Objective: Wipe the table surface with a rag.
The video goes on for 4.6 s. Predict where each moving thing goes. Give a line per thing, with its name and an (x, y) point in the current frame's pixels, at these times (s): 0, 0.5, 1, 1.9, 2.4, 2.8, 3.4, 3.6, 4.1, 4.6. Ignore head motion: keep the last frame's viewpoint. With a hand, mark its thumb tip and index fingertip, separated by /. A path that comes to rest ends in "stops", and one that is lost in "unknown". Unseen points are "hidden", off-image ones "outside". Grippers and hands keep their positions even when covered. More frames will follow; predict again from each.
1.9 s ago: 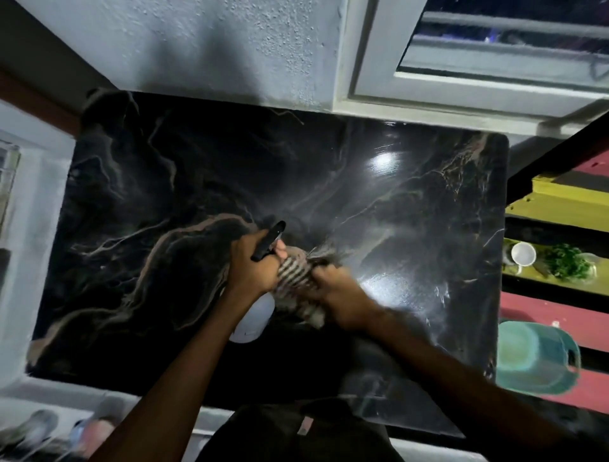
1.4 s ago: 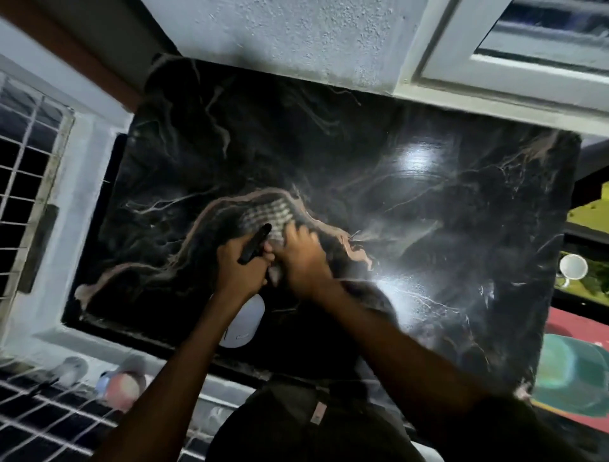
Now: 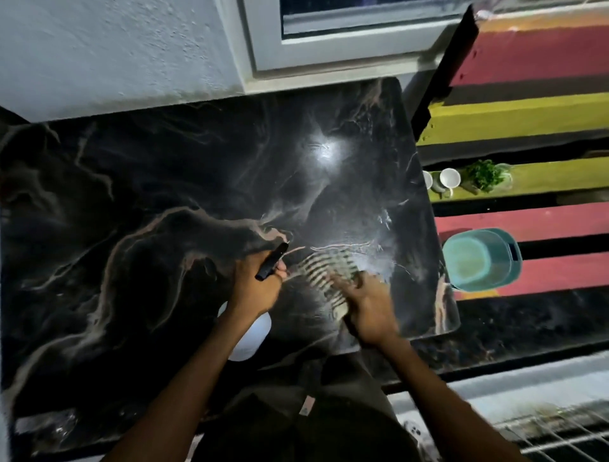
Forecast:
checkered rag: (330, 276) (342, 285) (337, 262) (431, 306) (410, 267) (367, 227) (305, 170) (388, 118) (327, 107) (340, 174)
spray bottle with black nozzle: (252, 309) (307, 314) (327, 323) (290, 355) (322, 309) (321, 268) (298, 226) (288, 219) (275, 196) (282, 202)
left hand: (279, 270)/(285, 272) (325, 271)/(334, 269) (346, 279)/(353, 278) (317, 318)/(323, 319) (347, 277)/(356, 279) (347, 233)/(353, 233) (321, 193)/(327, 192) (309, 185)/(316, 183) (297, 162)/(302, 162) (302, 170)/(309, 169)
right hand: (347, 309)/(330, 273) (350, 313)/(332, 285) (336, 311)/(326, 284) (426, 335)/(430, 301) (407, 301)/(407, 265) (319, 273)/(314, 252) (317, 210)/(308, 192) (386, 149)/(389, 117) (340, 129)/(334, 103) (358, 202)/(342, 173)

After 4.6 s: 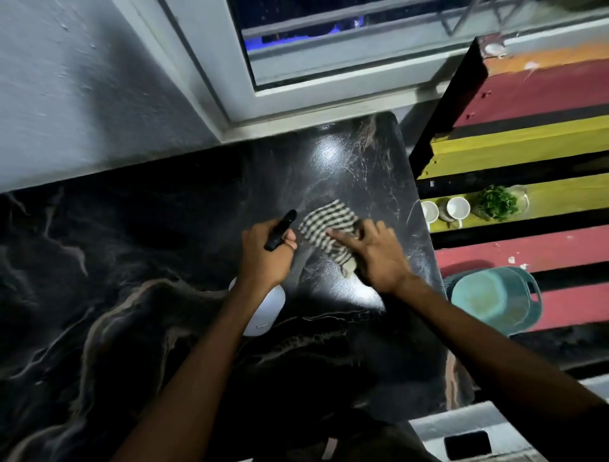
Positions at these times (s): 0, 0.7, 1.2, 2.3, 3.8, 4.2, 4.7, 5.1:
checkered rag: (331, 231) (381, 250) (370, 274) (186, 398) (198, 240) (72, 270) (31, 221) (31, 391)
spray bottle with black nozzle: (264, 284) (301, 321) (307, 404) (104, 455) (82, 373) (43, 402) outside outside
left hand: (285, 243)/(293, 242) (329, 280)/(338, 278) (333, 355)/(338, 356) (137, 400)/(145, 398) (94, 321)/(101, 321) (54, 348)/(60, 345) outside outside
right hand: (353, 262)/(333, 230) (389, 299)/(382, 256) (366, 322)/(359, 275) (199, 447)/(171, 405) (217, 278)/(201, 241) (95, 307)/(73, 277) (54, 258)/(37, 225) (54, 426)/(28, 395)

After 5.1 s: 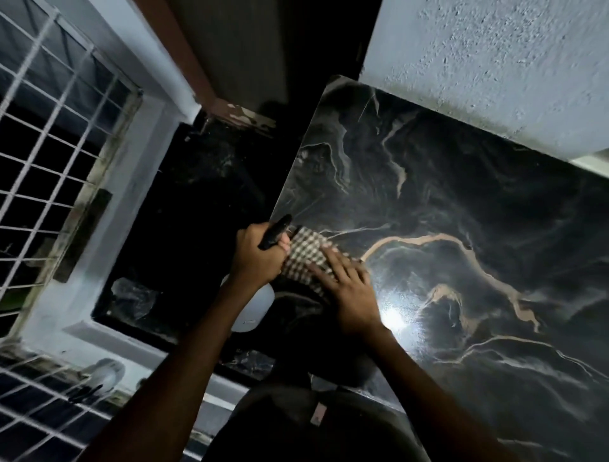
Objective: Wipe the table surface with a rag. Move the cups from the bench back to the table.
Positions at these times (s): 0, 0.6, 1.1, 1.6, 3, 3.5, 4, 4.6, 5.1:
checkered rag: (311, 259) (357, 271) (391, 361) (397, 384) outside outside outside outside outside
spray bottle with black nozzle: (253, 283) (290, 302) (313, 359) (312, 416) outside outside outside outside outside
left hand: (281, 243)/(282, 249) (331, 279)/(335, 275) (356, 343)/(368, 348) (351, 400)/(367, 408) outside outside outside outside outside
right hand: (315, 299)/(310, 262) (337, 315)/(348, 274) (413, 380)/(424, 355) (414, 387)/(411, 385) outside outside outside outside outside

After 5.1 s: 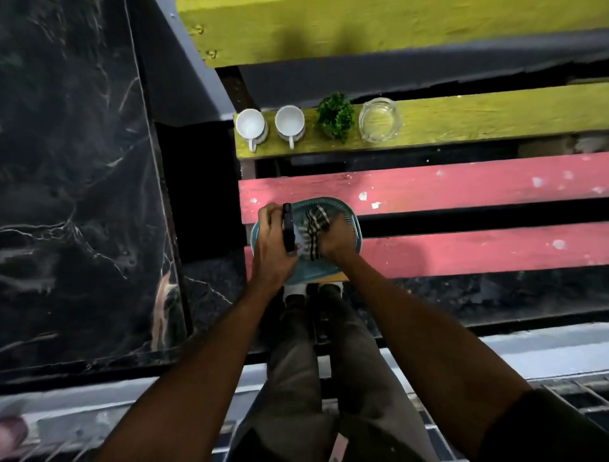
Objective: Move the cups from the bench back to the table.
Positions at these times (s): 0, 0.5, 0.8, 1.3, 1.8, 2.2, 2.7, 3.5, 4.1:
spray bottle with black nozzle: (289, 238) (287, 239) (285, 239) (278, 244) stops
white cup: (251, 126) (251, 126) (251, 126) (251, 126) (250, 125) (250, 125) (251, 127) outside outside
white cup: (289, 122) (289, 122) (289, 122) (289, 122) (290, 121) (291, 122) (291, 132) (77, 141) outside
left hand: (298, 247)/(285, 212) (289, 251)/(275, 212) (279, 254)/(275, 217) (250, 198)/(249, 187) (251, 152)/(249, 151) (254, 146)/(259, 148) (253, 151)/(259, 152) (0, 221)/(21, 211) outside
right hand: (319, 235)/(327, 226) (312, 254)/(316, 222) (313, 245)/(318, 219) (302, 157)/(295, 152) (283, 145)/(286, 146) (288, 140)/(283, 150) (295, 156)/(287, 159) (107, 193)/(88, 224) outside

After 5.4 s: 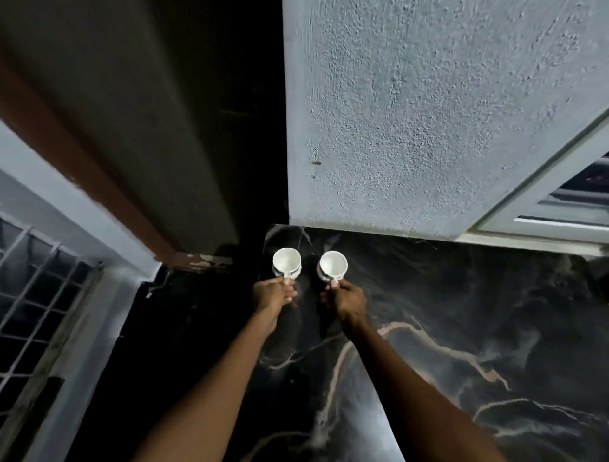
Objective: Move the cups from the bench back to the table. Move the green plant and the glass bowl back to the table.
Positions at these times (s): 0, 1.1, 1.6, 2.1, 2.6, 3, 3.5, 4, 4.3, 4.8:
white cup: (286, 262) (289, 240) stops
white cup: (332, 266) (330, 245) stops
left hand: (286, 284)/(292, 283) (287, 273)/(282, 263) (336, 349)/(334, 330) outside/(587, 452) outside outside outside outside outside outside
right hand: (333, 285)/(325, 293) (323, 274)/(333, 270) (355, 349)/(357, 339) outside outside outside outside outside outside outside

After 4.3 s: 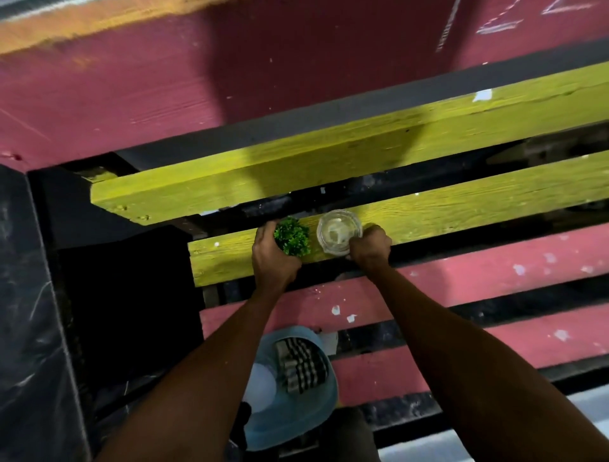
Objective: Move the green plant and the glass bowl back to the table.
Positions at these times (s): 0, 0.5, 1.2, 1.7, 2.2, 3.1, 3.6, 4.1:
small green plant: (291, 237) (272, 259) outside outside outside outside outside outside
clear glass bowl: (339, 232) (322, 262) (27, 459) outside outside outside outside outside
left hand: (299, 260)/(282, 229) (281, 283)/(259, 248) outside outside outside outside outside outside
right hand: (352, 239)/(355, 242) (338, 274)/(340, 277) outside outside outside outside outside outside

